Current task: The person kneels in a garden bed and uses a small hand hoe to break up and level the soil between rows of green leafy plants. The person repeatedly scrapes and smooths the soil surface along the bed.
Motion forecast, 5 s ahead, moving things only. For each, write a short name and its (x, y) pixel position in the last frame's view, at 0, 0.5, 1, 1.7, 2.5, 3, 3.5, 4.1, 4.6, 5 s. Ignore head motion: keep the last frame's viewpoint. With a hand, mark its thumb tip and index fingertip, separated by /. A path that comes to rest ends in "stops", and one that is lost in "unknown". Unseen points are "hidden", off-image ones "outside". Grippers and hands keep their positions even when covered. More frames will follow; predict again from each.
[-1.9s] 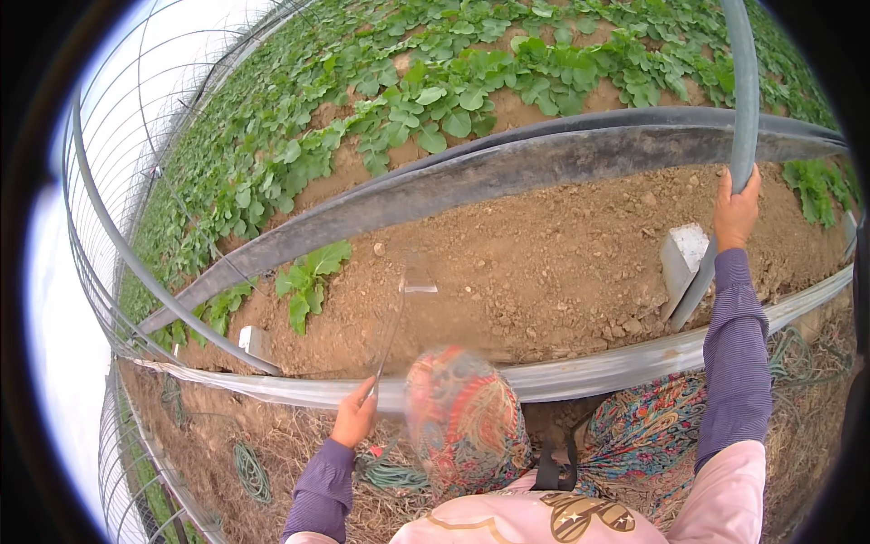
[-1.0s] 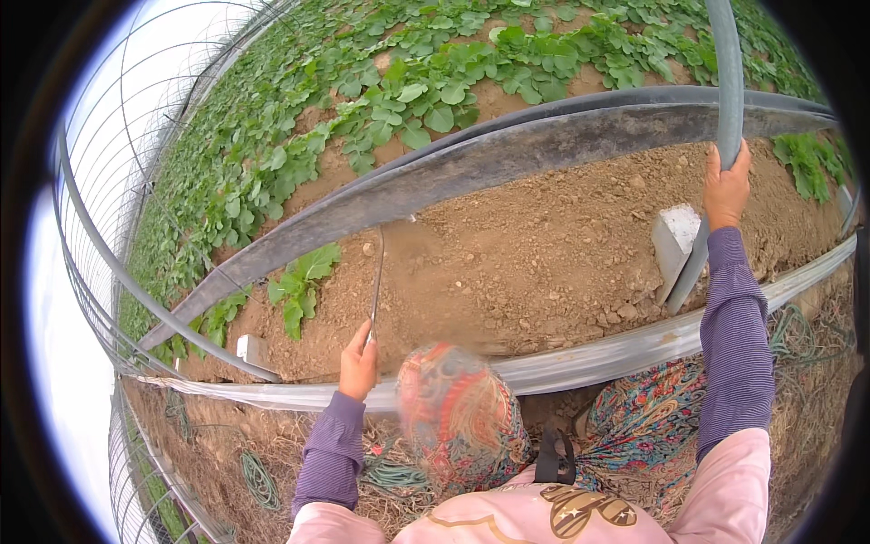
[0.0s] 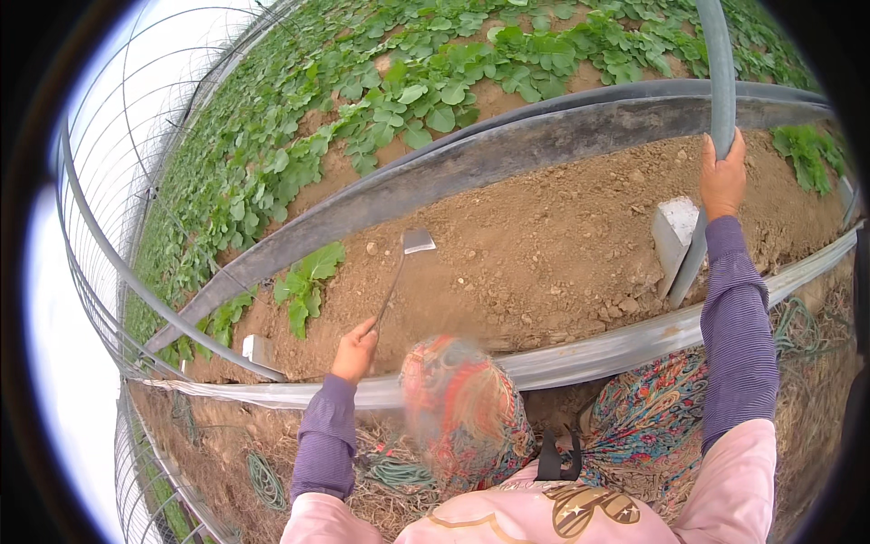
small metal hand hoe: (394, 282) (414, 270) (429, 269) (467, 292) (449, 253) (452, 242) (423, 285) (428, 284) (383, 231) (407, 230)
left hand: (376, 333)/(377, 319) (387, 325)/(388, 308) (407, 355)/(408, 334) (399, 385)/(406, 369) (417, 319)/(419, 300) (425, 308)/(427, 291) (393, 351)/(395, 333) (401, 349)/(402, 333) (381, 261)/(380, 250) (395, 259)/(394, 249)

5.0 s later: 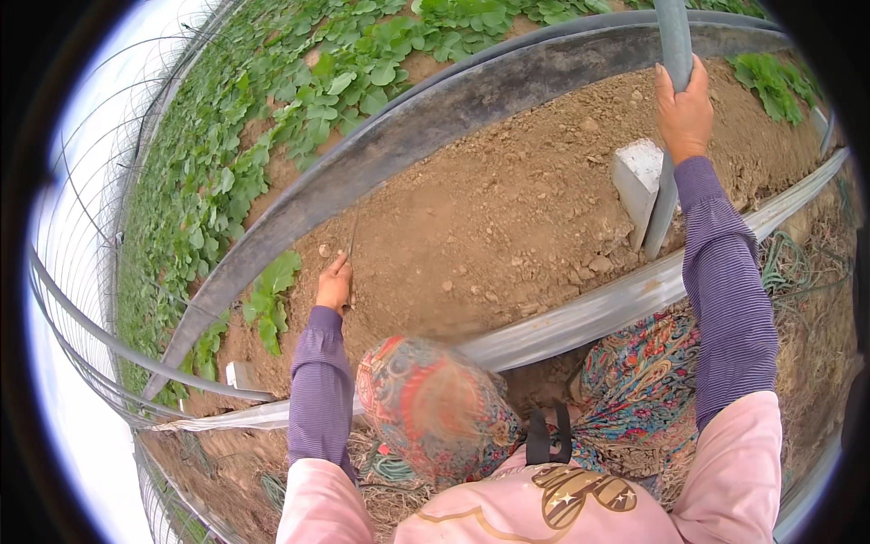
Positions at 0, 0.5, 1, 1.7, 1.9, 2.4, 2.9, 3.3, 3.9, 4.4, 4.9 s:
small metal hand hoe: (353, 228) (392, 201) (462, 175) (432, 194) (442, 189) (425, 170) (463, 155) (447, 165) (484, 172) (471, 169) (342, 259)
left hand: (347, 261)/(345, 251) (389, 246)/(387, 230) (433, 221)/(434, 208) (409, 260)/(411, 243) (415, 235)/(415, 223) (427, 192)/(426, 180) (447, 176)/(448, 166) (431, 203)/(435, 189) (440, 231)/(446, 215) (437, 226)/(440, 212) (345, 320)/(344, 305)

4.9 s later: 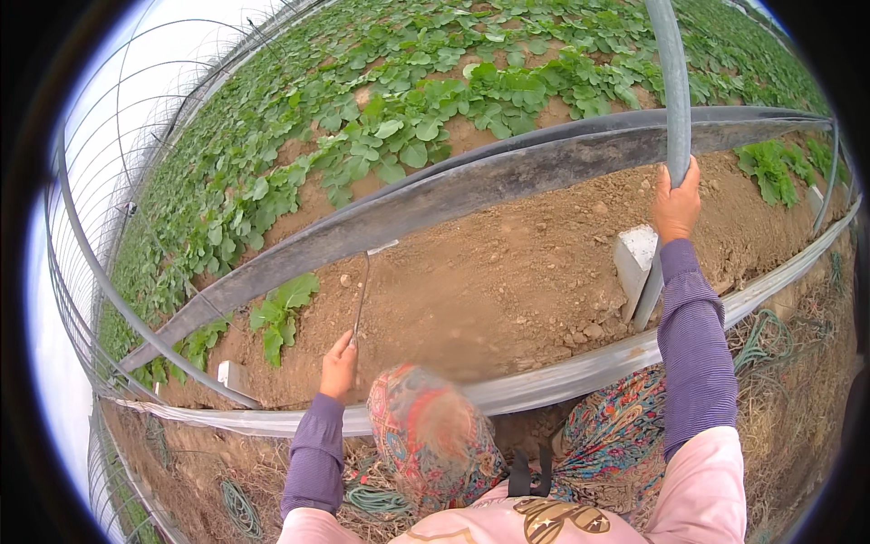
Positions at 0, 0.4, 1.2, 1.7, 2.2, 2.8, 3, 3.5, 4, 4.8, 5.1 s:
small metal hand hoe: (363, 291) (469, 278) (313, 343) (313, 296) (299, 343) (322, 352) (295, 373) (261, 384) (286, 376) (297, 383) (289, 394)
left hand: (355, 347)/(355, 333) (422, 333)/(427, 318) (313, 393)/(311, 382) (313, 328)/(311, 321) (304, 403)/(303, 389) (320, 412)/(317, 399) (304, 436)/(298, 423) (278, 408)/(273, 403) (299, 407)/(294, 402) (307, 434)/(304, 425) (296, 439)/(293, 430)

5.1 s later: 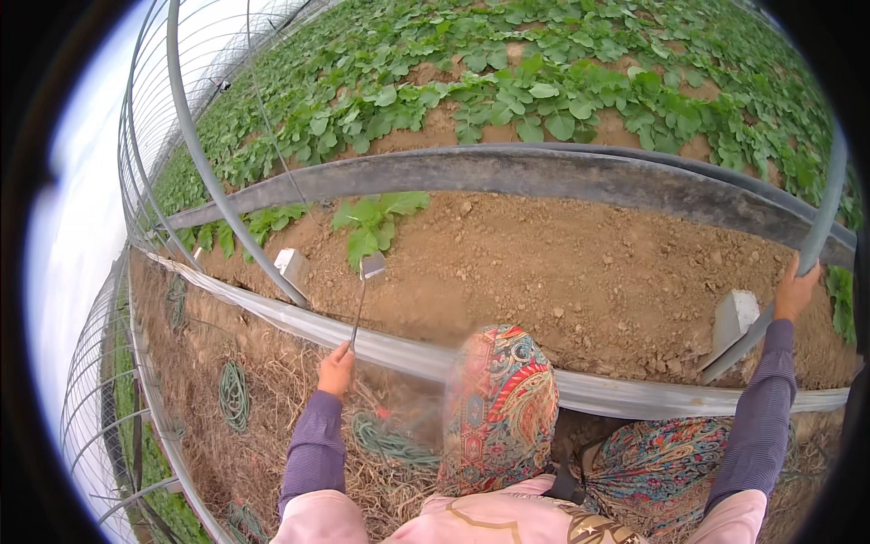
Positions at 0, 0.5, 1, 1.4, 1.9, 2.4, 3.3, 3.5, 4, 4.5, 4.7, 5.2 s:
small metal hand hoe: (360, 303) (399, 259) (387, 256) (418, 273) (429, 227) (435, 249) (476, 236) (479, 250) (491, 221) (528, 240) (528, 256) (576, 236)
left hand: (348, 352)/(347, 340) (382, 315)/(383, 303) (376, 308)/(375, 297) (391, 333)/(392, 319) (416, 272)/(417, 262) (405, 292)/(406, 281) (440, 285)/(442, 270) (443, 288)/(445, 275) (472, 254)/(474, 243) (483, 291)/(488, 278) (484, 292)/(489, 278) (522, 282)/(529, 269)

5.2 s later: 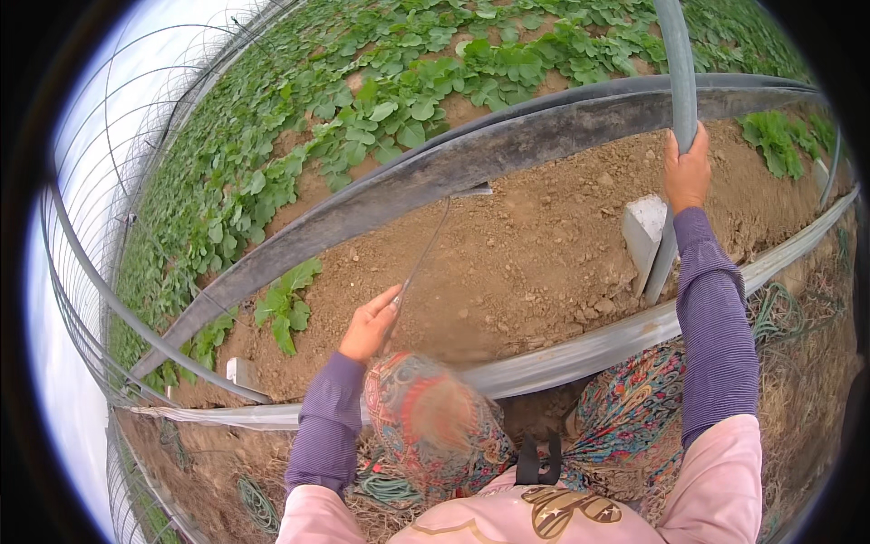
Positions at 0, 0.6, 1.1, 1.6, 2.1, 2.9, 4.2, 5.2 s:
small metal hand hoe: (431, 242) (438, 319) (376, 340) (417, 293) (370, 295) (407, 241) (452, 217) (468, 216)
left hand: (399, 310)/(404, 294) (358, 392)/(367, 378) (336, 411)/(339, 395) (367, 358)/(370, 342) (346, 354)/(347, 341) (394, 274)/(392, 265) (447, 245)/(447, 233) (437, 263)/(441, 249)

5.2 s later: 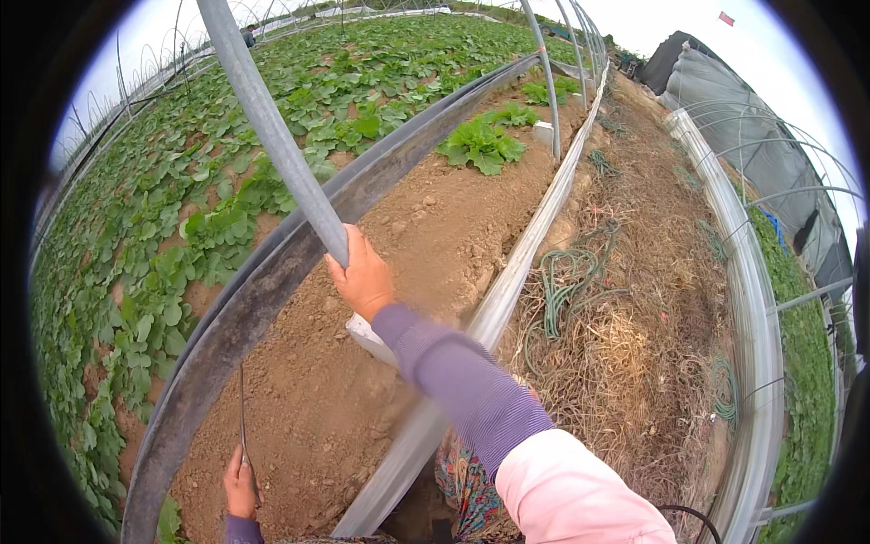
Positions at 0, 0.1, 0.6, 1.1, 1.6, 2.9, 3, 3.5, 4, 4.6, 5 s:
small metal hand hoe: (242, 408) (249, 414) (266, 430) (248, 460) (207, 465) (241, 419) (225, 423) (245, 423) (235, 435) (230, 442) (265, 430)
left hand: (245, 462)/(242, 447) (245, 469)/(242, 457) (260, 502)/(257, 487) (259, 525)/(255, 513) (225, 503)/(220, 492) (237, 469)/(235, 457) (232, 474)/(229, 461) (244, 477)/(243, 466) (251, 495)/(243, 478) (250, 514)/(241, 495) (266, 505)/(261, 486)

